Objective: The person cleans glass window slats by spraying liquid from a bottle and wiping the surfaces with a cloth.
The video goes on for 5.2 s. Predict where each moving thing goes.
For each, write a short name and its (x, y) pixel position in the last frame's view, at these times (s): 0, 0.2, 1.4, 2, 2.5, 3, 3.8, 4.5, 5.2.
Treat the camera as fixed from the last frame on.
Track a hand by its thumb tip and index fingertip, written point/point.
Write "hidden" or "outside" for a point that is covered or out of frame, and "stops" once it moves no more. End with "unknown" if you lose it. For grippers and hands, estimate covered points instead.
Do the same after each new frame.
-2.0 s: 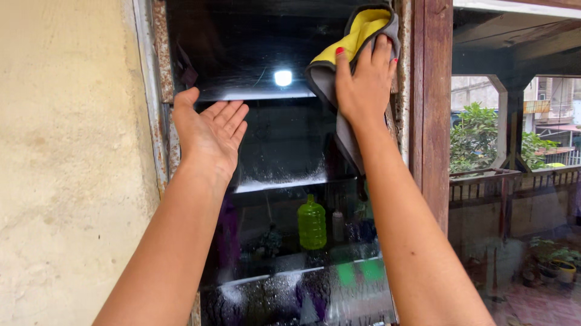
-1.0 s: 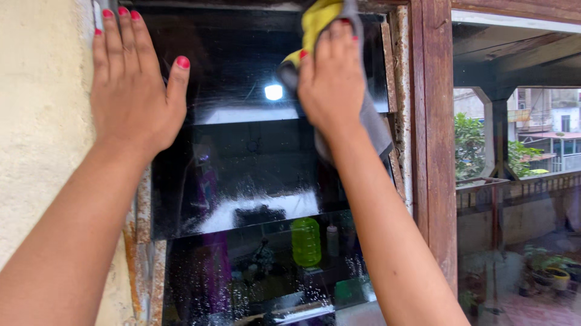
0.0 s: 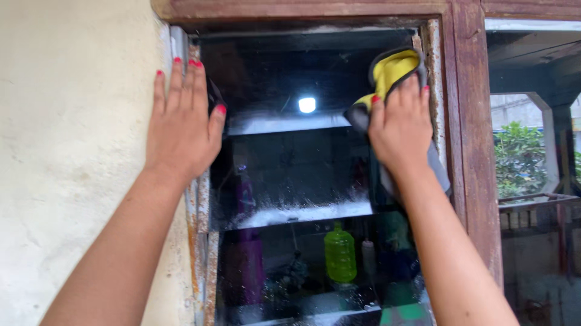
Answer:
yellow and gray cleaning cloth: (399, 113) (352, 95) (326, 118) (261, 135) (372, 96) (273, 111) (300, 100) (300, 96) (328, 112)
left hand: (220, 110)/(195, 65) (211, 109)/(187, 55) (204, 85)/(169, 56) (205, 87)/(188, 71) (208, 87)/(171, 56) (210, 94)/(179, 68) (194, 87)/(161, 38) (196, 91)/(165, 41) (189, 89)/(168, 50)
right hand: (369, 101)/(392, 81) (324, 78)/(344, 62) (302, 112)/(313, 89) (225, 129)/(227, 99) (345, 73)/(364, 56) (238, 89)/(241, 65) (254, 82)/(262, 50) (250, 66)/(255, 51) (283, 79)/(291, 56)

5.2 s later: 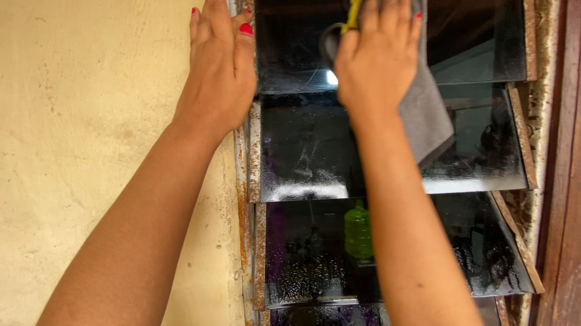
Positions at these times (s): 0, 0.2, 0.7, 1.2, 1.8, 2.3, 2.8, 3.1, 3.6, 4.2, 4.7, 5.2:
yellow and gray cleaning cloth: (399, 72) (318, 87) (522, 76) (371, 60) (510, 72) (388, 73) (341, 77) (321, 119) (509, 115) (322, 95) (437, 89) (397, 62)
left hand: (243, 37)/outside (244, 40)/outside (239, 39)/(225, 9) (228, 53)/(227, 18) (233, 54)/(223, 2) (237, 43)/outside (251, 41)/(244, 16) (246, 44)/(240, 28) (248, 56)/(242, 38) (237, 57)/(233, 20) (243, 61)/(236, 1) (230, 55)/(223, 7)
right hand: (349, 29)/outside (270, 62)/(275, 21) (480, 32)/(498, 10) (320, 34)/outside (474, 16)/outside (338, 36)/outside (266, 48)/(269, 11) (260, 102)/(267, 58) (469, 94)/(488, 71) (292, 85)/(299, 49) (389, 49)/(416, 22) (348, 32)/(357, 15)

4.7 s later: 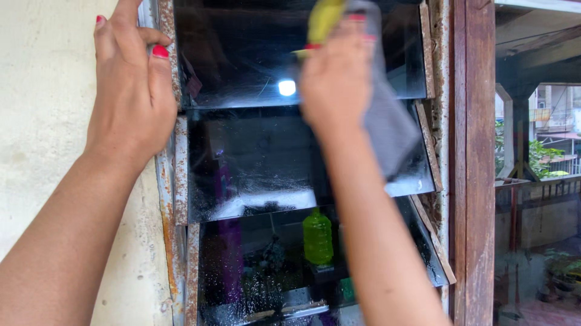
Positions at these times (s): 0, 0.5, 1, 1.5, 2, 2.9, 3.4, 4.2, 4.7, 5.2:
yellow and gray cleaning cloth: (361, 91) (324, 65) (297, 87) (358, 73) (431, 102) (243, 115) (322, 99) (435, 76) (408, 125) (218, 128)
left hand: (154, 62)/outside (138, 55)/outside (157, 61)/outside (144, 70)/(131, 9) (135, 68)/(134, 24) (150, 58)/(143, 27) (157, 59)/(144, 16) (141, 64)/(136, 34) (136, 59)/(141, 40) (132, 62)/(128, 23)
right hand: (315, 52)/(338, 27) (274, 34)/(282, 17) (250, 57)/(271, 23) (309, 44)/(322, 16) (396, 70)/(419, 47) (179, 91)/(189, 51) unknown

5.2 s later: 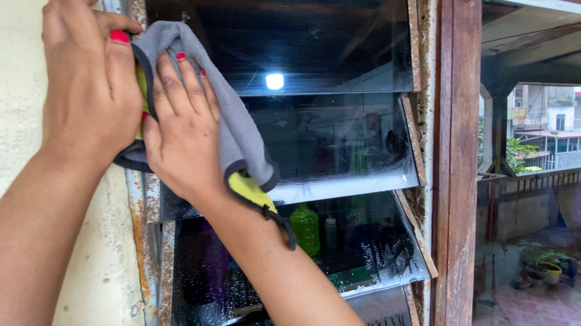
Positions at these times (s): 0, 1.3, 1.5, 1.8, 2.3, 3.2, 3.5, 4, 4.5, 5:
yellow and gray cleaning cloth: (204, 122) (358, 43) (427, 68) (296, 59) (240, 23) (219, 58) (207, 119) (403, 124) (209, 86) (341, 77)
left hand: (108, 52)/(102, 9) (112, 48)/(105, 15) (117, 48)/(111, 24) (114, 55)/outside (110, 44)/outside (85, 46)/outside (93, 45)/outside (92, 53)/outside (92, 52)/(92, 20) (81, 60)/(77, 14)
right hand: (147, 115)/(152, 71) (312, 31)/(329, 9) (369, 26)/(389, 7) (216, 29)/outside (146, 8)/outside (142, 42)/outside (150, 118)/(146, 62) (350, 91)/(366, 70) (184, 82)/(176, 35) (270, 48)/(285, 17)

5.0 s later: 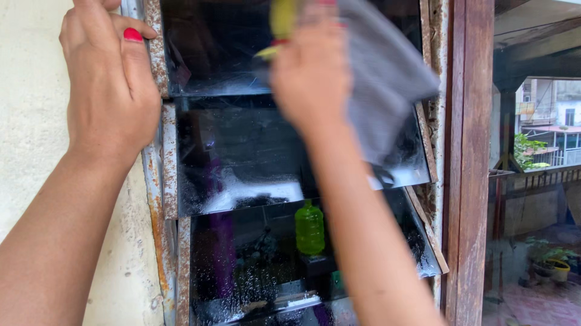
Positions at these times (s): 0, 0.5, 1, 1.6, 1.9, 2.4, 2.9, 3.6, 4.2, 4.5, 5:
yellow and gray cleaning cloth: (359, 77) (306, 44) (442, 69) (422, 119) (336, 138) outside outside outside outside (250, 291) (228, 202)
left hand: (123, 56)/(123, 14) (132, 60)/(134, 31) (124, 61)/(136, 34) (119, 66)/(128, 46) (145, 86)/(117, 20) (310, 205)/(300, 183) outside outside (181, 312)/(210, 276) (251, 214)/(224, 192) (248, 163)/(217, 136)
right hand: (292, 48)/(306, 19) (267, 17)/outside (391, 36)/(408, 5) (378, 92)/(400, 63) (327, 105)/(321, 91) (381, 208)/(353, 215) (407, 301)/(395, 318) (445, 324)/(428, 323) outside (354, 305)/(336, 300) (372, 179)/(352, 175)

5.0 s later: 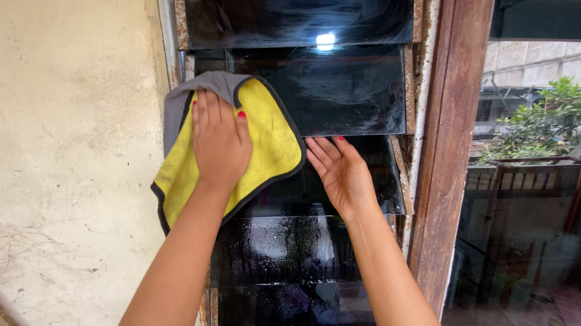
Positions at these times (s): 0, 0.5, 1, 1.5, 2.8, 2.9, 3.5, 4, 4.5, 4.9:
yellow and gray cleaning cloth: (227, 145) (227, 116) (261, 116) (353, 116) (368, 121) (367, 131) (216, 122) (305, 120) (271, 110) (226, 124)
left hand: (242, 117)/(222, 96) (242, 87)/(218, 65) (297, 76)/(265, 60) (395, 89)/(374, 70) (404, 101)/(393, 76) (401, 117)/(392, 90) (236, 101)/(222, 86) (339, 93)/(318, 94) (283, 92)/(278, 77) (253, 88)/(229, 76)
right hand: (340, 139)/(328, 135) (341, 142)/(347, 108) (390, 137)/(397, 98) (423, 147)/(431, 108) (442, 129)/(456, 112) (448, 131)/(456, 114) (412, 142)/(455, 118) (388, 142)/(393, 104) (404, 135)/(402, 106) (391, 139)/(389, 108)

